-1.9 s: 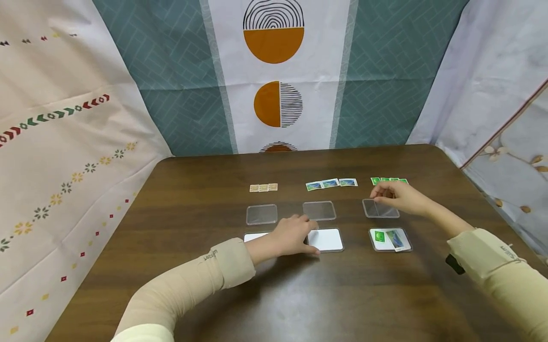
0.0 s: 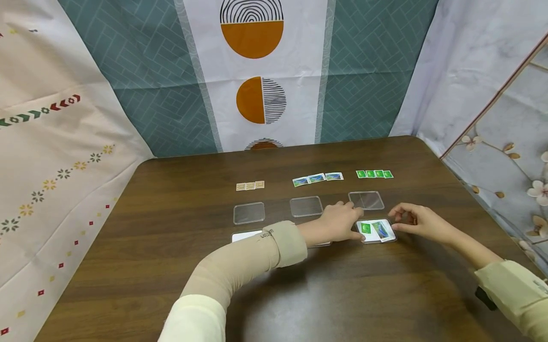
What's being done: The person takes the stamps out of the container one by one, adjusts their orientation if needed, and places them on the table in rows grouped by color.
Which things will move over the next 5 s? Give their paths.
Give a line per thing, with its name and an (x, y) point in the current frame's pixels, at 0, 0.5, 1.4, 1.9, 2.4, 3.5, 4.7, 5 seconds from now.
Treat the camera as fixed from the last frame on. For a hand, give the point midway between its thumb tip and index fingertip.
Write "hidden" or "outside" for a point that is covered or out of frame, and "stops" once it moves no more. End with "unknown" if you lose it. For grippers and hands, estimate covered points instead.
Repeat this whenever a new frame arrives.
small green stamp: (366, 228) (366, 228) (366, 228) (366, 229) (367, 229) (367, 229) (365, 214) (361, 200)
left hand: (361, 229) (366, 228) (366, 230) (364, 231) (365, 231) (365, 226) (362, 209) (359, 196)

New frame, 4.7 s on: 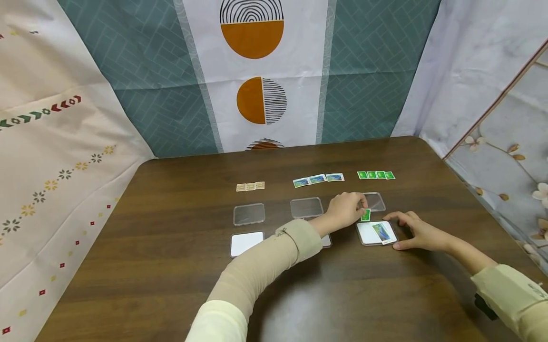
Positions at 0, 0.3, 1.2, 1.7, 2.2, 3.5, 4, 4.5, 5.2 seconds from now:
small green stamp: (366, 216) (362, 202) (357, 172) (358, 175) (356, 174) hidden (353, 176) stops
left hand: (363, 211) (359, 197) (354, 168) (354, 172) (351, 171) (357, 183) (364, 205) (378, 230) (377, 237)

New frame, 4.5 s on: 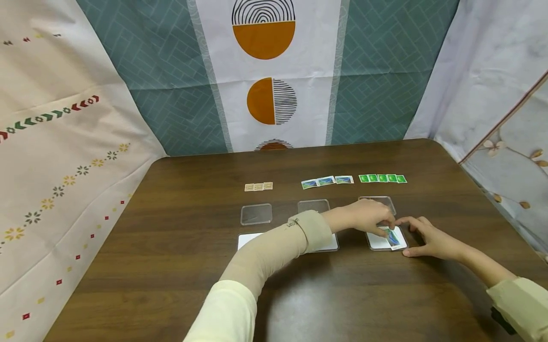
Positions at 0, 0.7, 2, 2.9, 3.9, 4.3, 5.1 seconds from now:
blue landscape stamp: (391, 238) (391, 238) (391, 239) (391, 241) (379, 237) (372, 234) (345, 222)
left hand: (388, 235) (387, 242) (384, 244) (385, 240) (373, 236) (364, 234) (336, 224)

